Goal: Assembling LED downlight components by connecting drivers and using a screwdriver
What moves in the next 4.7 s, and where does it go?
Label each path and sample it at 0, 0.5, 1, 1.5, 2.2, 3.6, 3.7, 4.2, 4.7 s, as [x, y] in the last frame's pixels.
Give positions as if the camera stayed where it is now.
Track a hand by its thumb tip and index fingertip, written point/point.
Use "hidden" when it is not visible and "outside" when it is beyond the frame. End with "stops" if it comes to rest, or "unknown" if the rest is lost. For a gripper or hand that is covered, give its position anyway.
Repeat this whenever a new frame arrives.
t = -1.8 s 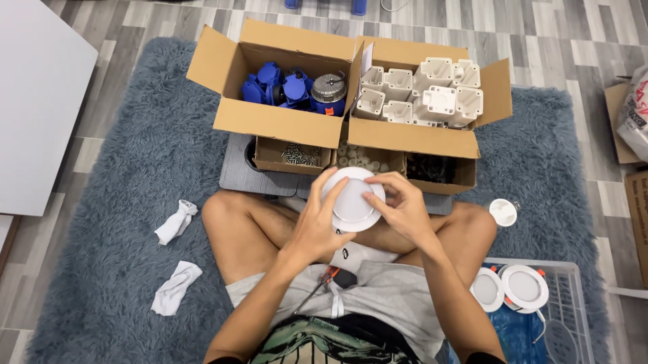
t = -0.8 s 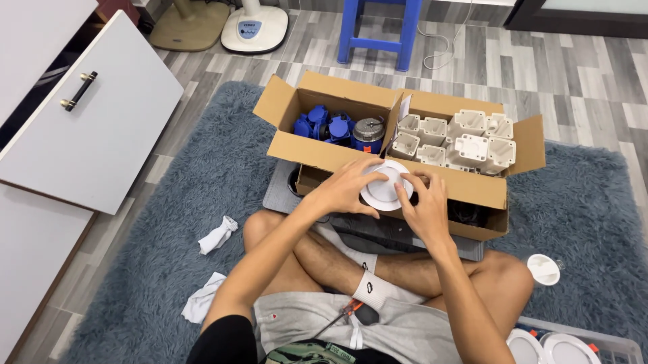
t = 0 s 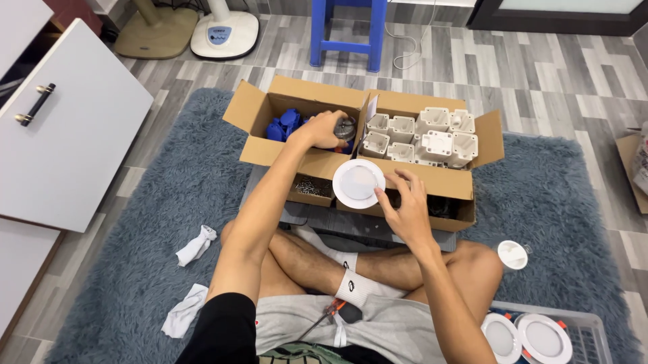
white round downlight face: [358, 183] [354, 184] [355, 198] [355, 198] [355, 198] [355, 198] [355, 198] [365, 197] [363, 247]
gray finned downlight back housing: [344, 128] [329, 114] [363, 161] [366, 167] [357, 176] [361, 188] [362, 188] [364, 190] [351, 239]
left hand: [346, 147]/[346, 117] [351, 140]/[329, 90] [373, 180]/[359, 137] [359, 164]/[356, 146] [350, 174]/[350, 163] [362, 199]/[375, 170] [368, 205]/[379, 169] [365, 204]/[376, 170] [363, 255]/[373, 218]
right hand: [376, 190]/[385, 176] [373, 179]/[375, 161] [372, 176]/[381, 149] [384, 172]/[390, 146] [372, 176]/[370, 163] [368, 189]/[367, 176] [368, 189]/[369, 175] [367, 187]/[381, 171] [348, 289]/[381, 200]

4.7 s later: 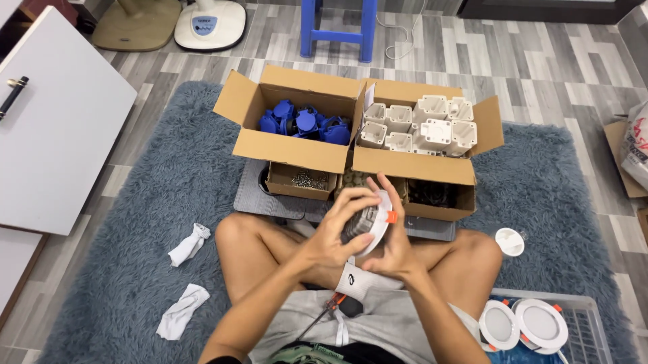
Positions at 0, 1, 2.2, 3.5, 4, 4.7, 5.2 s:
white round downlight face: [379, 222] [376, 246] [362, 258] [634, 349] outside [501, 313] [501, 320]
gray finned downlight back housing: [360, 221] [365, 249] [351, 257] hidden hidden hidden hidden
left hand: [371, 238]/[379, 202] [370, 264]/[374, 228] [350, 266]/[360, 233] [369, 266]/[368, 253] [370, 253]/[359, 247] [361, 252]/[352, 244] [357, 262]/[350, 248]
right hand: [358, 272]/[388, 184] [372, 279]/[384, 212] [389, 259]/[379, 225] outside outside [513, 331]/[517, 330] [518, 329]/[540, 336]

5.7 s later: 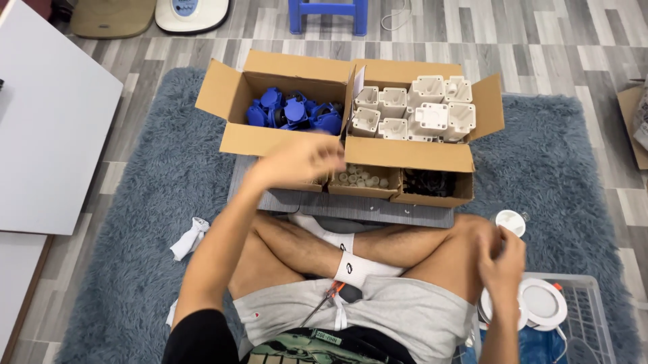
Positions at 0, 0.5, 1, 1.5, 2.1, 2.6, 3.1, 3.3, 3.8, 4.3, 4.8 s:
blue capped industrial socket: hidden [292, 109] [296, 105] [287, 150] [324, 226] [339, 217] [340, 214] [341, 213] [342, 205] [337, 192] [337, 192]
black rubber gasket: hidden hidden hidden hidden hidden hidden [429, 189] [424, 188] [410, 199] [348, 207] [343, 205]
left hand: [338, 165]/[338, 156] [306, 122]/[291, 96] [301, 119]/[298, 93] [307, 168]/[288, 138] [313, 226]/[329, 207] [346, 237]/[346, 208] [343, 227]/[347, 210] [343, 224]/[348, 208] [346, 220]/[342, 193] [335, 213]/[335, 197] [331, 204]/[336, 202]
right hand: [481, 239]/[500, 227] [458, 232]/[475, 220] [458, 232]/[474, 220] [467, 196]/[466, 189] [414, 179]/[421, 187] [407, 181]/[426, 193] [422, 193]/[417, 182] [430, 192]/[419, 183] [417, 203]/[416, 195] [356, 217]/[360, 210] [352, 204]/[350, 201]

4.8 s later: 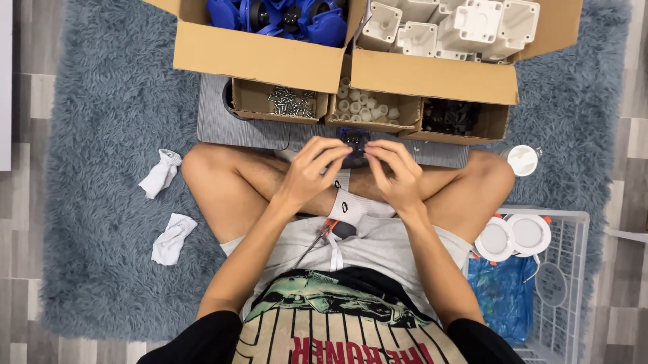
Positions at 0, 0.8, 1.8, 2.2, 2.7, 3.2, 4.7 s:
blue capped industrial socket: [354, 142] [355, 144] [356, 141] [355, 137] [354, 137] [352, 149] [350, 222]
black rubber gasket: [357, 154] [355, 145] [355, 143] [355, 139] [354, 139] [351, 151] [350, 219]
left hand: [343, 153]/[351, 151] [343, 147]/[349, 147] [341, 149]/[343, 149] [356, 157]/[338, 127] [356, 156]/[332, 124] [355, 165]/[337, 132] [363, 244]/[353, 198]
right hand: [368, 152]/[367, 149] [368, 148]/[365, 146] [368, 149]/[365, 150] [365, 149]/[363, 148] [364, 146]/[362, 148] [365, 158]/[363, 160] [363, 199]/[359, 194]

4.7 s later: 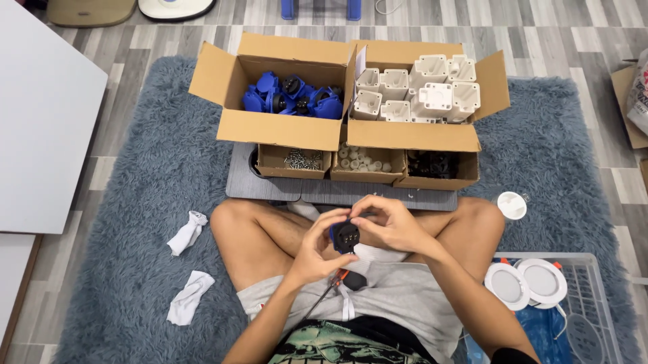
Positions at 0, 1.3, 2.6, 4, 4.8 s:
blue capped industrial socket: [345, 236] [318, 227] [323, 235] [312, 237] [310, 232]
black rubber gasket: [346, 236] [321, 227] hidden hidden hidden
white square socket housing: [434, 98] [367, 209] [338, 226] [319, 224] [319, 221]
left hand: [358, 258]/[347, 216] [333, 246]/[313, 210] [330, 243]/[319, 209] [321, 245]/[313, 211] [320, 231]/[312, 206]
right hand: [356, 220]/[352, 215] [363, 225]/[382, 190] [335, 242]/[339, 221] [360, 157]/[365, 162] [347, 232]/[343, 222]

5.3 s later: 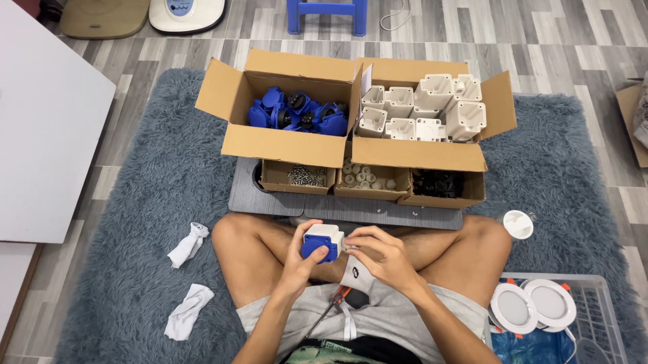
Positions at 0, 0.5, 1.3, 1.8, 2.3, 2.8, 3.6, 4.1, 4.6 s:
blue capped industrial socket: [318, 249] [325, 253] [348, 270] [348, 270] [343, 258] [333, 220] [345, 209] stops
white square socket housing: [325, 237] [331, 240] [346, 250] [348, 249] [344, 241] [336, 224] [344, 216] stops
small white cable gland: [346, 246] [350, 248] [364, 247] [367, 251] [358, 232] [349, 212] hidden hidden hidden
orange and black screwdriver: [339, 296] [339, 296] [339, 296] [339, 296] [339, 296] [335, 300] [326, 308] [330, 311] [335, 314]
left hand: [328, 248]/[320, 222] [338, 254]/[330, 222] [360, 275]/[341, 229] [357, 276]/[342, 230] [355, 258]/[339, 223] [344, 234]/[335, 202] [356, 219]/[338, 199] [358, 217]/[339, 198] [351, 233]/[326, 203]
right hand: [350, 251]/[346, 245] [352, 253]/[349, 248] [364, 244]/[359, 246] [368, 252]/[361, 249] [369, 241]/[362, 256] [346, 291]/[358, 293] [333, 300]/[325, 296] [338, 305]/[331, 303] [338, 317]/[337, 312]

